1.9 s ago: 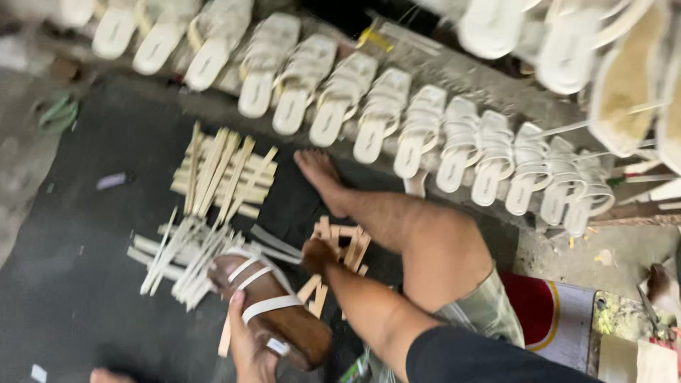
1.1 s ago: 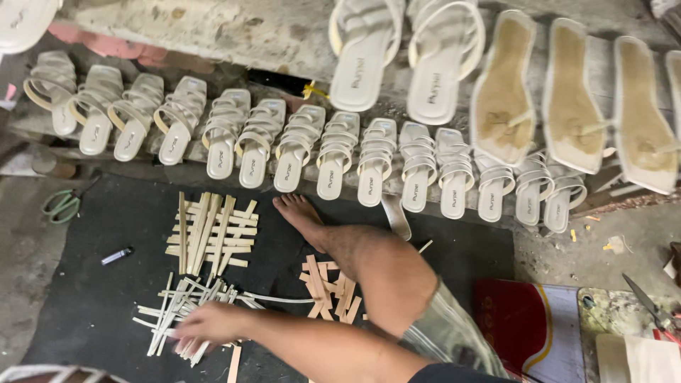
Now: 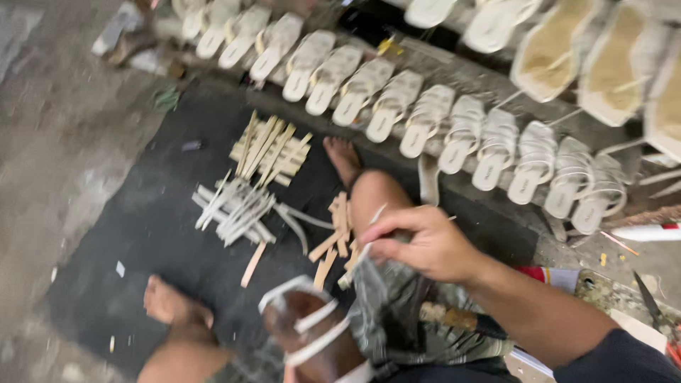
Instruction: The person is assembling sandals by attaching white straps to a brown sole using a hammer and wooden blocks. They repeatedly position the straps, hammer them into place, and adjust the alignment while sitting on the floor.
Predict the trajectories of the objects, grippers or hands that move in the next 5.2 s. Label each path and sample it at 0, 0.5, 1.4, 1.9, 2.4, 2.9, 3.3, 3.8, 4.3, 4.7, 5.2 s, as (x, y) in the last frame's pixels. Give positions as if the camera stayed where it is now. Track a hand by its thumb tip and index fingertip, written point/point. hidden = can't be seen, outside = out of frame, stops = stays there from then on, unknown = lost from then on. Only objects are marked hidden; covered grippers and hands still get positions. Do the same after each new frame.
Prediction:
brown wooden shoe last: (316, 335) (333, 347) (329, 362) (337, 377) outside (381, 343) (408, 320) (348, 312) (289, 305) (243, 299) (239, 304)
white multi-strap sandal: (311, 324) (327, 330) (323, 345) (334, 357) (318, 375) (355, 332) (369, 313) (407, 270) (276, 295) stops
thin white strap: (367, 243) (321, 375) (329, 375) outside outside (359, 345) (385, 332) (376, 283) (264, 284) (268, 274) (267, 277)
hammer with wooden handle: (452, 317) (452, 317) (452, 317) (452, 317) (452, 317) (452, 317) (456, 306) (461, 293) (466, 279) (359, 276) (396, 283)
left hand: (292, 307)/(290, 277) outside/(330, 336) (301, 377)/(323, 339) outside/(337, 350) outside/(315, 361) (345, 353)/(352, 351) (352, 345)/(367, 347) (356, 361)/(335, 321) (247, 323)/(220, 317) (236, 321)/(223, 318) (237, 321)/(223, 316)
right hand: (371, 250)/(359, 239) (362, 347)/(350, 340) (375, 345)/(368, 341) (378, 354)/(371, 352) (365, 377)/(348, 354) (330, 243)/(337, 255) (374, 215)/(375, 241) (438, 262)/(436, 236) (443, 269)/(433, 284) (352, 297)/(354, 302) (354, 308)/(342, 314)

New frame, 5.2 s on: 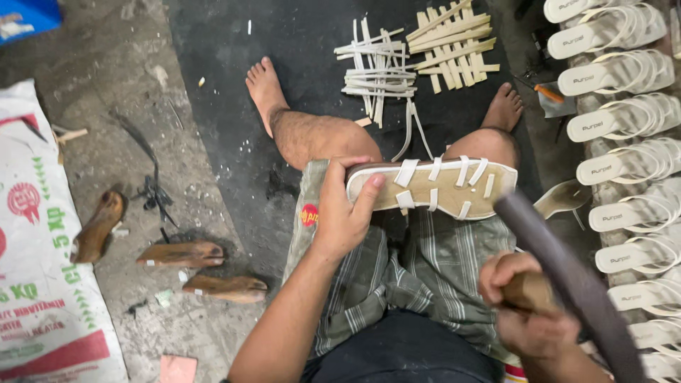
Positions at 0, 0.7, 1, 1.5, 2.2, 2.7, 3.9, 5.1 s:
white multi-strap sandal: (432, 187) (435, 185) (436, 187) (424, 189) (426, 192) (424, 189) (340, 212) (411, 196)
thin white strap: (435, 169) (438, 165) (437, 168) (427, 172) (423, 173) (419, 170) (333, 191) (424, 180)
hammer with wooden handle: (553, 289) (470, 253) (465, 236) (534, 244) (563, 237) (546, 223) (500, 309) (500, 309)
flat tan strip: hidden hidden hidden hidden hidden hidden (497, 208) (428, 213)
left hand: (378, 176)/(364, 160) (382, 170)/(368, 156) (378, 174)/(366, 158) (365, 176)/(355, 162) (362, 174)/(353, 161) (358, 171)/(349, 160) (288, 194)/(273, 169) (357, 185)/(347, 163)
right hand: (531, 280)/(485, 265) (455, 246)/(453, 263) (466, 250)/(461, 262) (521, 253)/(493, 264) (525, 239)/(498, 252) (546, 245)/(512, 258) (494, 217)/(493, 217) (474, 213)/(473, 198)

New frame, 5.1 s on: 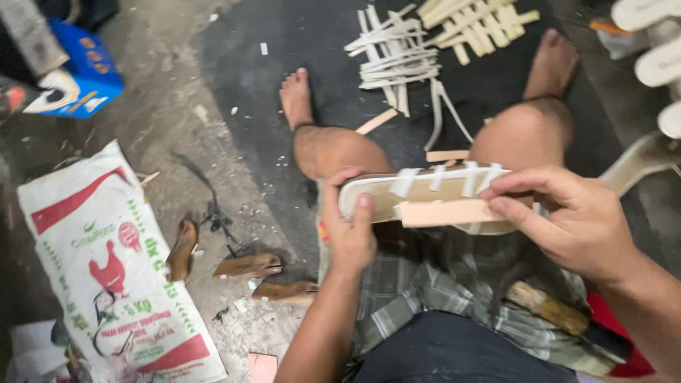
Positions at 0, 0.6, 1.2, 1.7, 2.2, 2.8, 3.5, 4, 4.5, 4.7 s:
brown wooden shoe last: hidden (397, 176) (428, 177) (428, 179) (427, 180) (430, 219) (448, 313) stops
white multi-strap sandal: (426, 197) (423, 198) (437, 204) (472, 186) (400, 161) (361, 151) (487, 147) outside hidden hidden
thin white strap: (437, 178) (438, 183) (441, 181) (432, 175) (423, 169) (380, 160) (481, 185) hidden hidden hidden
flat tan strip: (449, 213) (417, 200) (442, 202) (477, 177) hidden hidden hidden hidden hidden hidden
left hand: (364, 196)/(353, 173) (396, 199)/(362, 175) (389, 199)/(355, 174) (482, 234)/(479, 140) (369, 170)/(442, 149) (312, 165)/(383, 124) (381, 173)/(519, 149) (503, 231)/(486, 219) (470, 229)/(471, 207) (478, 244)/(474, 210)
right hand: (503, 206)/(500, 189) (432, 199)/(432, 167) (493, 207)/(488, 172) (569, 197)/(558, 147) (445, 263)/(480, 200) (460, 297)/(481, 229) (478, 275)/(464, 244) outside unknown

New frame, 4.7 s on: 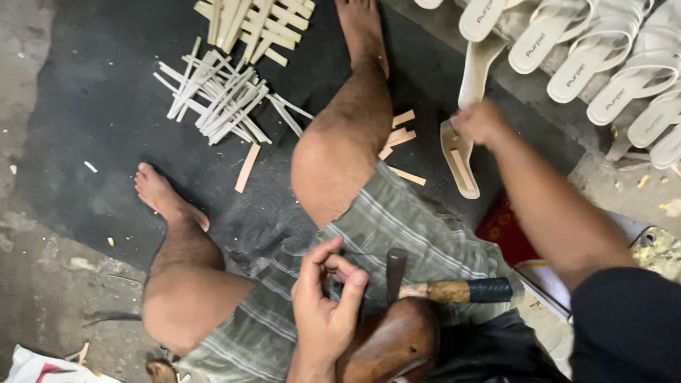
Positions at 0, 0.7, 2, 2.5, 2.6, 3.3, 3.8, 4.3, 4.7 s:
brown wooden shoe last: (392, 343) (392, 343) (375, 299) (388, 319) (385, 326) (384, 331) (369, 343) (361, 355) (354, 374)
white sandal insole with toe strap: (460, 157) (263, 345) outside outside outside outside outside outside outside
left hand: (361, 273)/(340, 242) (293, 374)/(289, 241) (273, 310)/(344, 264) (280, 364)/(337, 290) outside/(297, 308) outside/(295, 354) outside/(276, 352) outside/(273, 349) outside/(274, 351)
right hand: (448, 117)/(451, 119) (415, 342)/(377, 349) (337, 260)/(320, 239) (350, 263)/(337, 250) (353, 269)/(340, 255) (344, 298)/(327, 290) (348, 338)/(332, 304) (370, 344)/(369, 328) (366, 320)/(364, 318)

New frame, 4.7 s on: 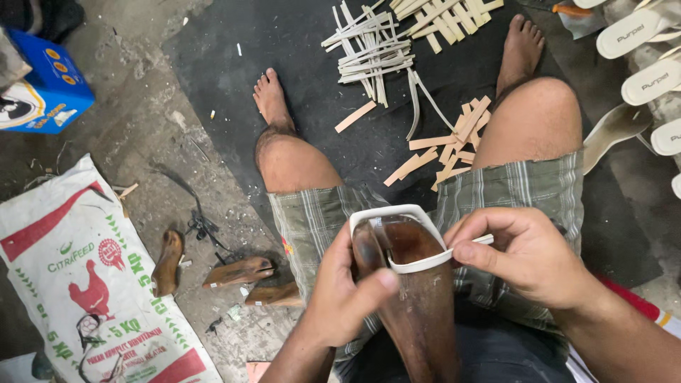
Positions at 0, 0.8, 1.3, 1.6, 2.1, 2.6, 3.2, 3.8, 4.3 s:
brown wooden shoe last: (413, 300) (408, 311) (406, 322) (413, 337) (423, 308) (414, 265) (371, 166) (379, 153) (378, 118)
white sandal insole with toe strap: (410, 255) (411, 269) (406, 283) (409, 304) (418, 269) (413, 218) (358, 122) (376, 145) (373, 97)
left hand: (403, 275)/(391, 219) (401, 282)/(384, 233) (393, 298)/(373, 248) (416, 333)/(382, 265) (437, 299)/(406, 241) (399, 303)/(410, 236) (350, 122)/(353, 120) (264, 39)/(262, 58) (303, 37)/(298, 52)
right hand: (464, 251)/(457, 252) (461, 255)/(451, 258) (449, 268)/(438, 265) (450, 285)/(438, 273) (464, 274)/(429, 268) (438, 219)/(415, 216) (438, 20)/(441, 21) outside outside

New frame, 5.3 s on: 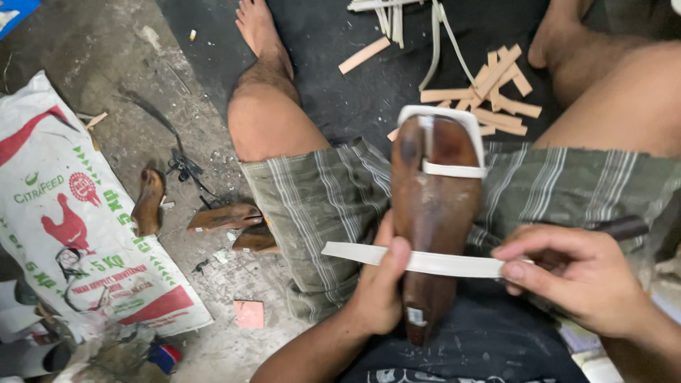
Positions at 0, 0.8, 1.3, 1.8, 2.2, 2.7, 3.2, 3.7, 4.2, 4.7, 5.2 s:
brown wooden shoe last: (434, 223) (402, 258) (458, 235) (528, 248) (550, 259) (552, 302) (472, 191) (493, 220) (490, 230) (480, 241) (499, 247)
white sandal insole with toe strap: (447, 168) (428, 224) (472, 189) (494, 218) (529, 219) (558, 248) (443, 164) (463, 198) (458, 195) (450, 198) (466, 222)
wide white strap: (415, 261) (398, 311) (418, 299) (514, 267) (541, 285) (534, 329) (519, 224) (526, 249) (502, 221) (442, 277) (488, 269)
left hand: (396, 241)/(419, 205) (350, 282)/(399, 243) (451, 295)/(444, 220) (463, 247)/(469, 253) (470, 260)/(478, 267) (490, 301)/(531, 240) (474, 229)/(427, 177) (469, 289)/(483, 257) (442, 224)/(455, 215) (417, 267)/(395, 248) (436, 254)/(443, 259)
right hand: (515, 272)/(504, 257) (460, 306)/(454, 286) (517, 215)/(488, 176) (606, 114)/(569, 139) (679, 143)/(614, 156) (617, 181)/(592, 183) (494, 81)/(489, 93) (515, 103)/(508, 119) (500, 105)/(494, 117) (485, 120)/(480, 130) (522, 115)/(508, 131)

